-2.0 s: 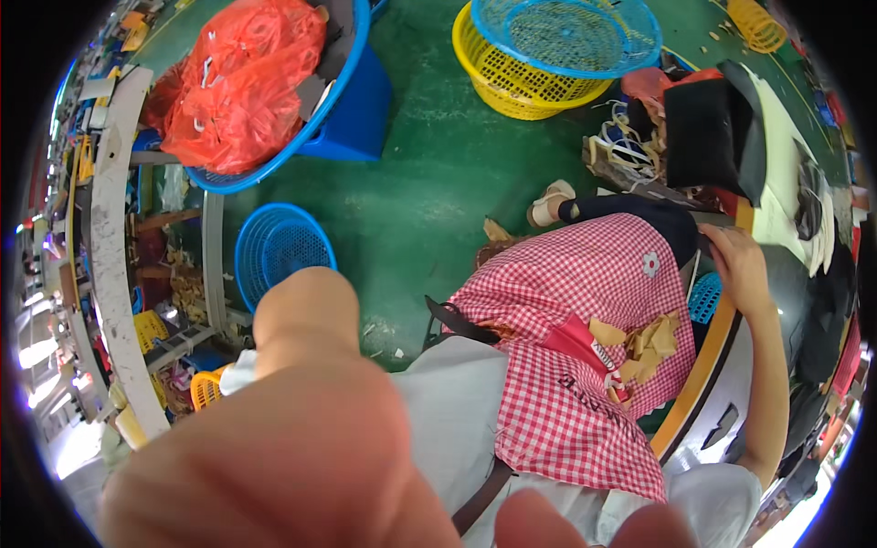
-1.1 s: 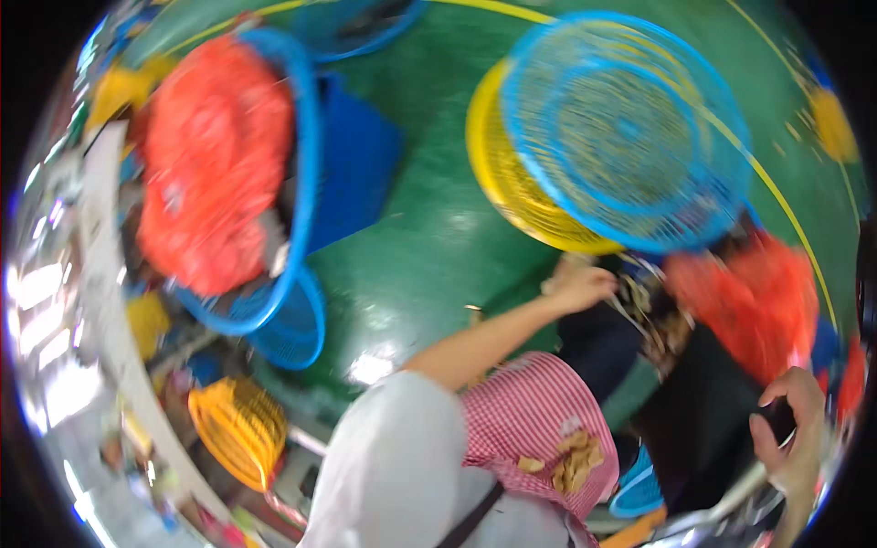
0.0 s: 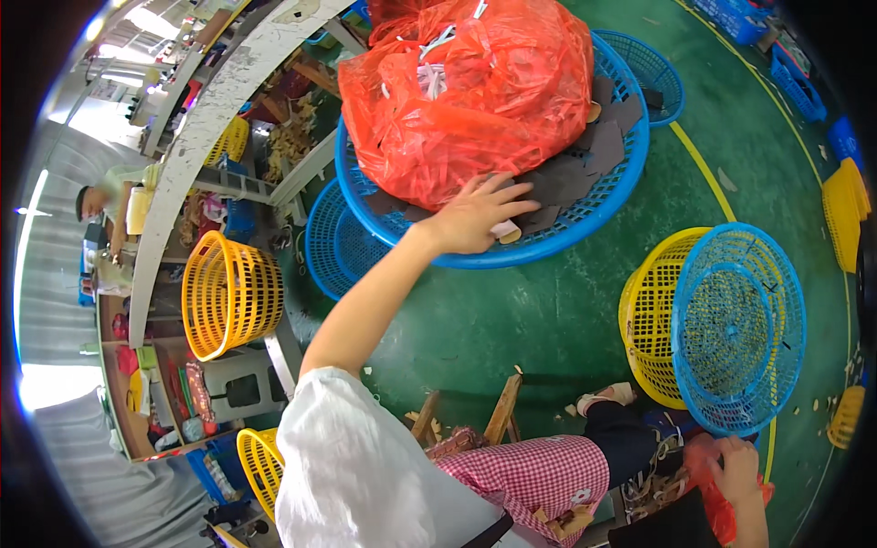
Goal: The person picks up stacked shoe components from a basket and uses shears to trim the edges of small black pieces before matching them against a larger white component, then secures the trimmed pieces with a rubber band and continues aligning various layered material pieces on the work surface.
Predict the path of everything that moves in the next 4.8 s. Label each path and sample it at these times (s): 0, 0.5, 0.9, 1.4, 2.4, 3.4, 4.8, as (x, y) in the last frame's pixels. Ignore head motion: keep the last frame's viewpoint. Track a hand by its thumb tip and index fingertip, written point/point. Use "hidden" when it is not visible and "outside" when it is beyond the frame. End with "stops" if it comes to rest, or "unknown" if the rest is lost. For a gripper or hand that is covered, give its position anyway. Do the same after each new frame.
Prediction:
large round blue plastic basket: (737, 329) (737, 329) (729, 334) (699, 328) (691, 325) stops
knotted red plastic bag: (715, 486) (715, 486) (715, 486) (715, 486) (711, 512) (690, 533) (712, 515)
left hand: (498, 224)/(523, 209) (589, 350)/(609, 333) (670, 350)/(662, 343) (607, 276)/(607, 266) (659, 496)/(682, 490) (653, 505)/(671, 499) (689, 476)/(709, 458)
right hand: (711, 462)/(718, 452) (725, 438)/(730, 431) (718, 420)/(718, 421) (723, 425)/(723, 417) (705, 473)/(707, 464) (691, 472)/(691, 458) (706, 468)/(707, 468)

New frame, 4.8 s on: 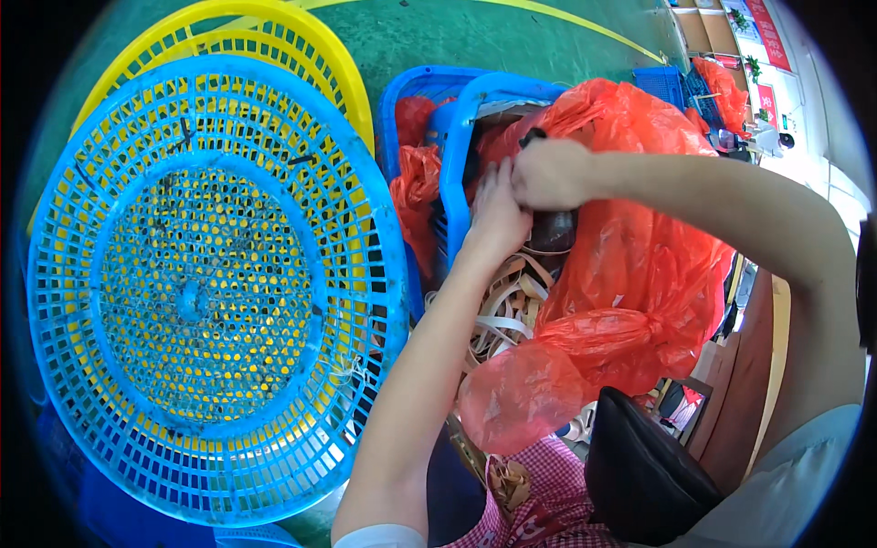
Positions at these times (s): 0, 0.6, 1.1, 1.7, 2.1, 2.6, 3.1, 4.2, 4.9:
tied bundle of black pieces: (534, 141) (569, 132) (569, 132) hidden hidden hidden hidden hidden hidden
banded bundle of white shoe pieces: hidden (522, 136) (519, 170) (548, 197) (562, 295) outside outside (667, 530) (722, 444)
left hand: (522, 212)/(500, 155) (517, 245)/(535, 185) (529, 240)/(539, 185) (480, 193)/(516, 209) (536, 245)/(571, 222) outside outside outside/(679, 521) (715, 473)/(736, 449)
right hand: (520, 184)/(521, 174) (496, 141)/(498, 136) (501, 141)/(497, 140) (591, 220)/(550, 217) (656, 359)/(614, 369) outside outside outside outside

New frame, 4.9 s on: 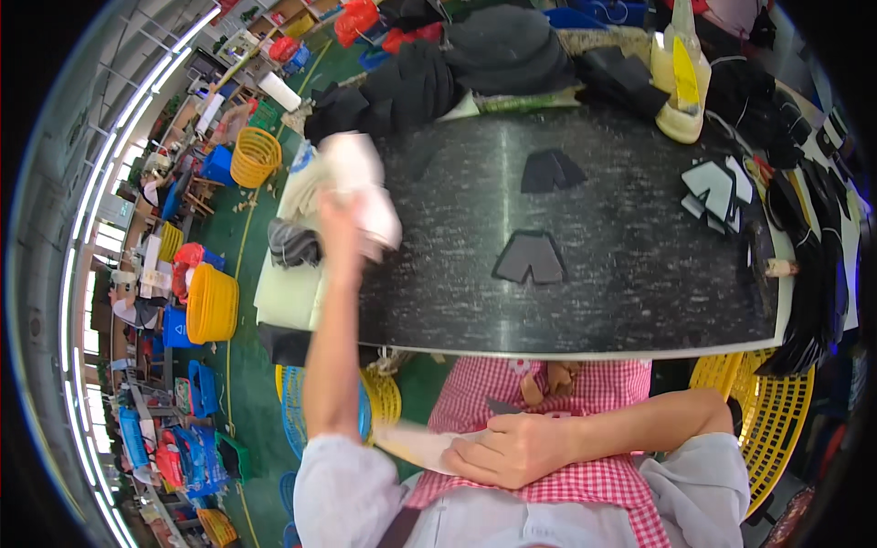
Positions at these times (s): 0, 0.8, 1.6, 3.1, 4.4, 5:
banded bundle of white shoe pieces: (360, 192) (347, 228) stops
single white shoe piece: (418, 447) (474, 307) (468, 265) (480, 276) (521, 291) (507, 309)
dark grey notched piece: (503, 408) (531, 377) (589, 290) hidden (549, 335) (526, 298)
left hand: (361, 208)/(341, 187) (431, 285)/(505, 254) (433, 225)/(490, 216) (442, 251)/(529, 241) (518, 235)/(567, 274) (491, 214)/(566, 279)
right hand: (488, 423)/(472, 410) (512, 330)/(496, 338) (624, 226)/(612, 227) (511, 359)/(501, 336) (566, 305)/(550, 286) (544, 289)/(520, 243)

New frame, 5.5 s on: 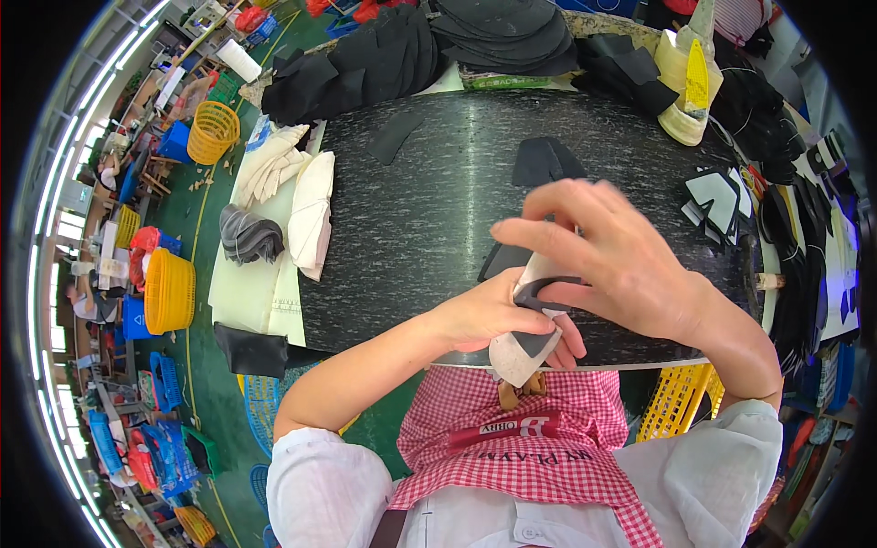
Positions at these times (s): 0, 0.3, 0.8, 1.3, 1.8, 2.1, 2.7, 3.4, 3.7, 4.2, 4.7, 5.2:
single white shoe piece: (528, 322) (553, 287) (576, 285) (606, 267) (514, 208) (536, 199) (536, 208) (495, 246) (558, 267) (540, 280) (549, 303) (430, 199)
dark grey notched piece: (537, 312) (550, 301) (584, 300) (602, 281) (508, 232) (531, 220) (530, 234) (486, 277) (543, 295) (525, 303) (536, 319) (425, 219)
shears with red and yellow handles: hidden (757, 182) (757, 182) (757, 182) (745, 188) (766, 189) (705, 323) (566, 348) (599, 368) (619, 372) (627, 377) (635, 374)
left hand: (565, 321)/(581, 300) (560, 304)/(573, 294) (574, 291)/(581, 289) (578, 280)/(581, 277) (497, 226)/(502, 226) (516, 217)/(525, 210) (505, 241)/(524, 235) (469, 278)/(483, 264) (523, 288)/(538, 276) (499, 296)/(524, 286) (514, 308)/(537, 302) (424, 235)/(442, 232)
right hand: (552, 276)/(520, 222) (581, 282)/(558, 230) (602, 283)/(586, 250) (637, 247)/(612, 228) (747, 204)/(751, 198) (771, 203)/(767, 189) (701, 361)/(680, 312) (561, 394)/(587, 352) (583, 407)/(616, 378) (607, 424)/(634, 378) (617, 425)/(646, 385) (626, 415)/(656, 382)

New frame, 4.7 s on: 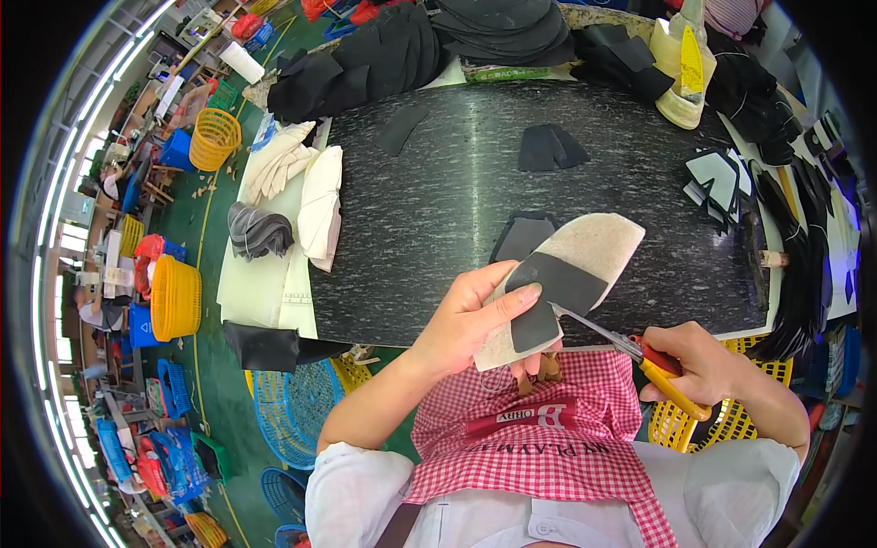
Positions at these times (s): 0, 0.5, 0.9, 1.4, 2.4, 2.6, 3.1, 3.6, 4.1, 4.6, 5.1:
single white shoe piece: (562, 281) (441, 182) (557, 256) (465, 232) (555, 325) (575, 355) (598, 396) (582, 406) (609, 420) (585, 350) (570, 336)
dark grey notched piece: (550, 297) (438, 202) (550, 283) (459, 252) (550, 333) (571, 363) (598, 401) (586, 416) (612, 433) (599, 386) (570, 377)
shears with red and yellow handles: (641, 356) (649, 354) (624, 236) (662, 292) (650, 370) (649, 393) (643, 432) (623, 452) (676, 401) (670, 383) (635, 385)
left hand: (528, 285)/(550, 281) (437, 217)/(454, 215) (530, 284)/(544, 269) (433, 251)/(457, 237) (535, 327)/(558, 315) (560, 354)/(579, 339) (593, 395)/(604, 388) (589, 406)/(586, 409) (602, 423)/(610, 397) (594, 370)/(608, 361) (575, 361)/(584, 357)
right hand: (634, 404)/(660, 364) (641, 395)/(670, 362) (567, 297)/(579, 260) (633, 337)/(638, 322) (632, 408)/(656, 385) (628, 427)/(647, 404) (617, 462)/(635, 453) (592, 469)/(587, 463) (628, 424)/(630, 417) (609, 387)/(625, 389) (603, 410)/(615, 397)

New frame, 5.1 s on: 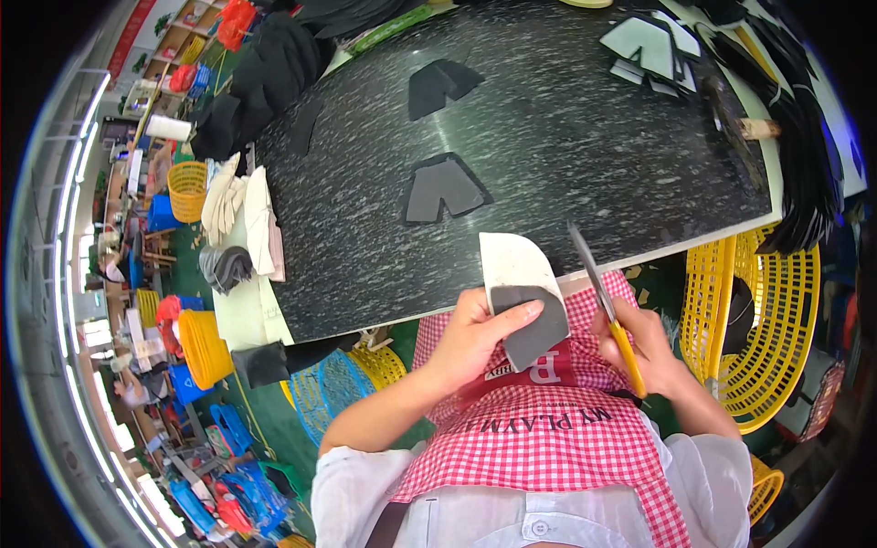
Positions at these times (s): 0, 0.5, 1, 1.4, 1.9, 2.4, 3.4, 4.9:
single white shoe piece: (518, 278) (529, 306) (543, 324) (525, 346) (485, 307) (400, 258) (375, 230) (374, 227)
dark grey notched piece: (530, 323) (520, 354) (529, 370) (521, 373) (478, 334) (404, 274) (388, 199) (447, 89)
shears with red and yellow handles: (612, 318) (617, 365) (602, 374) (644, 362) (628, 119) stops
left hand: (530, 305)/(544, 296) (535, 341)/(548, 341) (544, 365)/(558, 361) (530, 373)/(547, 362) (494, 333)/(523, 325) (410, 270)/(410, 237) (381, 269)/(356, 215) (440, 98)/(427, 62)
right hand: (588, 352)/(605, 333) (606, 403)/(635, 372) (590, 411)/(622, 380) (624, 395)/(653, 362) (622, 222)/(584, 169) (473, 327)/(487, 290) (401, 173)/(392, 162) (462, 79)/(459, 67)

